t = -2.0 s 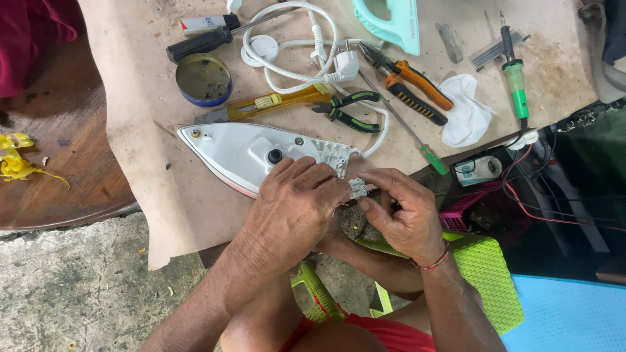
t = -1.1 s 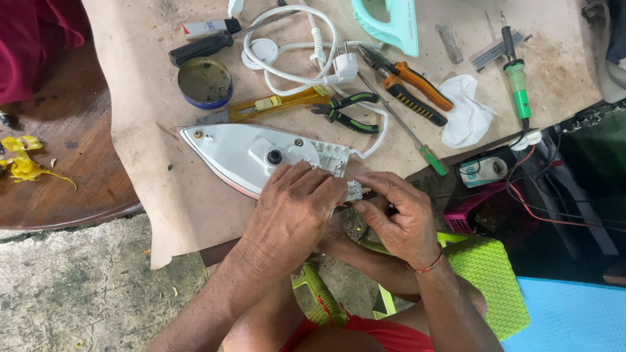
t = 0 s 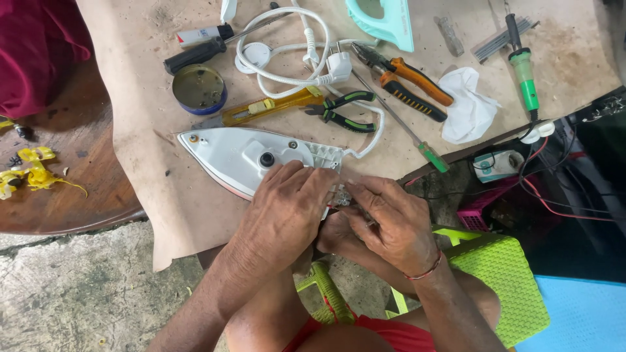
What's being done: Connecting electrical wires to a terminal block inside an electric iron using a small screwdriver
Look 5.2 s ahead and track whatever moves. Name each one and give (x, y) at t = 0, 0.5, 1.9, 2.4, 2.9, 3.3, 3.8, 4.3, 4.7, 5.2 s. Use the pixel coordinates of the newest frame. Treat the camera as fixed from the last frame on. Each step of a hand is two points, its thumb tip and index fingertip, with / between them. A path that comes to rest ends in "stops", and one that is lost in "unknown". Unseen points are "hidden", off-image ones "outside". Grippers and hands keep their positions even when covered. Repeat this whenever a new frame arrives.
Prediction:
small thin metal screwdriver: hidden hidden (404, 208) (362, 197) (358, 202) (358, 201) (360, 201) stops
left hand: (331, 185)/(327, 189) (329, 193)/(337, 179) (335, 212)/(333, 195) (332, 212)/(334, 195) (332, 212)/(336, 197) (335, 206)/(332, 202) stops
right hand: (348, 204)/(345, 183) (350, 201)/(354, 174) (395, 216)/(402, 203) (361, 197)/(352, 189) (352, 205)/(343, 196) (338, 205)/(349, 200) (338, 209)/(347, 198) (342, 207)/(343, 199) (346, 207)/(338, 201) (340, 204)/(344, 195)

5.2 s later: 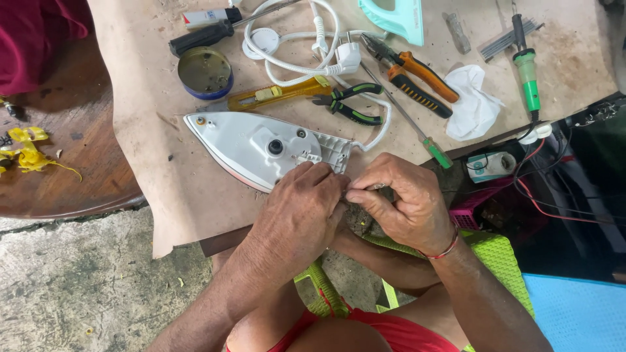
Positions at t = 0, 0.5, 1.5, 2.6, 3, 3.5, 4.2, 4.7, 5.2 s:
small white terminal block with wires: hidden hidden (348, 198) (351, 184) stops
left hand: (342, 199)/(338, 194) (339, 204)/(335, 195) (330, 203)/(342, 161) (331, 188)/(331, 181) (315, 183)/(319, 175) (335, 188)/(330, 188) (332, 188)/(327, 193) (331, 188)/(327, 197) (333, 193)/(333, 189)
right hand: (350, 194)/(355, 185) (354, 194)/(354, 187) (341, 210)/(345, 173) (343, 194)/(339, 166) (352, 196)/(345, 170) (353, 196)/(345, 167) (352, 194)/(344, 170) (347, 198)/(348, 169) (342, 198)/(351, 165)

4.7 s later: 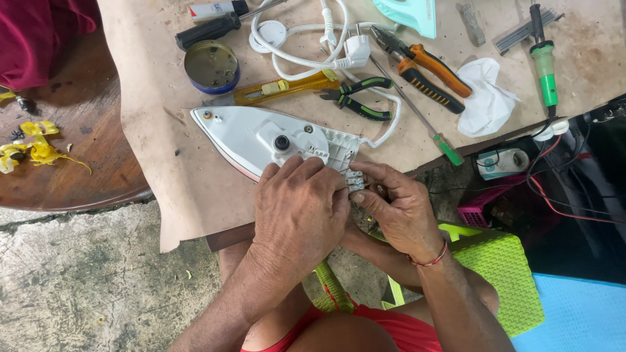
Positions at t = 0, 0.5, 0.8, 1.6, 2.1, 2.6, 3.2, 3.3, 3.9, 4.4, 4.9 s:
small thin metal screwdriver: hidden hidden hidden hidden hidden hidden (428, 197) (421, 220) (395, 201) (391, 200) (404, 201)
left hand: (338, 186)/(334, 194) (340, 191)/(340, 186) (337, 189)/(338, 186) (344, 193)/(340, 190) (356, 198)/(344, 183) (358, 188)/(342, 167) (358, 189)/(343, 173) (355, 188)/(344, 173) (350, 184)/(343, 174) stops
right hand: (354, 196)/(355, 166) (349, 196)/(358, 162) (349, 200)/(361, 165) (354, 195)/(359, 169) (369, 195)/(367, 154) (367, 182)/(360, 159) (417, 194)/(412, 191) (404, 214)/(410, 207) (388, 204)/(404, 200) (379, 202)/(388, 199) (401, 200)/(395, 194)

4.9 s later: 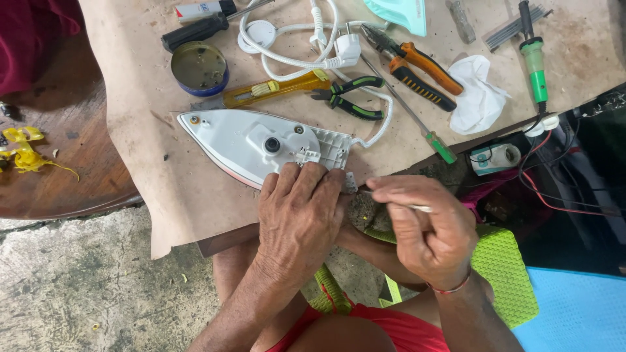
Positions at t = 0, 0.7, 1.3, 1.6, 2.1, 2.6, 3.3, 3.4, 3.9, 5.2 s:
small thin metal screwdriver: (396, 201) hidden hidden hidden hidden hidden hidden hidden hidden (379, 206)
left hand: (342, 188)/(335, 177) (347, 195)/(332, 178) (335, 192)/(336, 187) (332, 188)/(328, 183) (335, 184)/(322, 198) (332, 180)/(321, 202) (338, 191)/(333, 193) (337, 190)/(334, 190) (335, 196)/(337, 186) (331, 191)/(335, 199)
right hand: (394, 201)/(387, 195) (354, 186)/(345, 164) (361, 179)/(352, 165) (363, 183)/(350, 168) (365, 182)/(352, 167) (365, 182)/(352, 167) (353, 198)/(351, 173) (351, 198)/(350, 170) (357, 196)/(357, 172) (360, 194)/(360, 177)

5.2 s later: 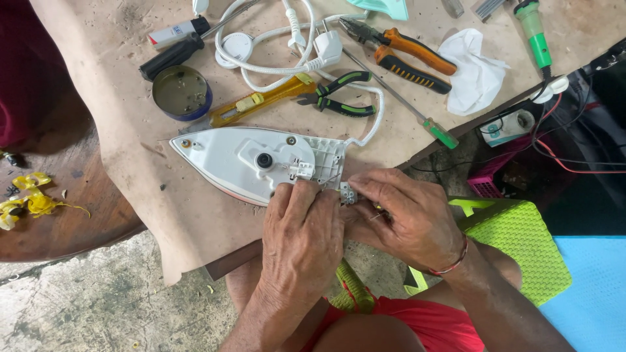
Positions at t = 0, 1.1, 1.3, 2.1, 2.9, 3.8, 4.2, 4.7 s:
small white terminal block with wires: (347, 194) (348, 194) (349, 193) (346, 201) (347, 202) (342, 204) stops
small thin metal screwdriver: (379, 208) (385, 207) (385, 206) (389, 217) hidden hidden (442, 227) (375, 209)
left hand: (328, 200)/(333, 207) (330, 203)/(331, 194) (328, 208)/(334, 195) (341, 217)/(335, 203) (347, 212)/(336, 200) (347, 214)/(333, 204) (339, 216)/(322, 208) (335, 217)/(320, 208)
right hand: (358, 198)/(355, 181) (356, 204)/(354, 181) (358, 204)/(353, 180) (359, 209)/(350, 187) (360, 207)/(351, 186) (388, 211)/(371, 177) (432, 229)/(431, 221) (383, 210)/(384, 202)

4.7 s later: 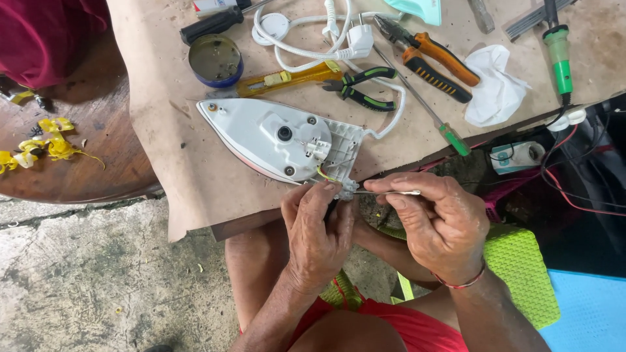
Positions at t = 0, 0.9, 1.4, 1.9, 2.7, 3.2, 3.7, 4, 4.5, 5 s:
small thin metal screwdriver: (385, 193) (381, 199) (383, 198) (386, 200) (383, 202) (386, 208) (388, 210) (396, 204) (388, 205) (386, 208)
right hand: (393, 195)/(395, 187) (367, 199)/(385, 196) (365, 201)/(384, 196) (362, 201)/(372, 192) (359, 204)/(368, 195) (360, 202)/(361, 193) (369, 208)/(364, 196) (389, 207)/(380, 198) (384, 209)/(384, 200) (378, 211)/(376, 202)

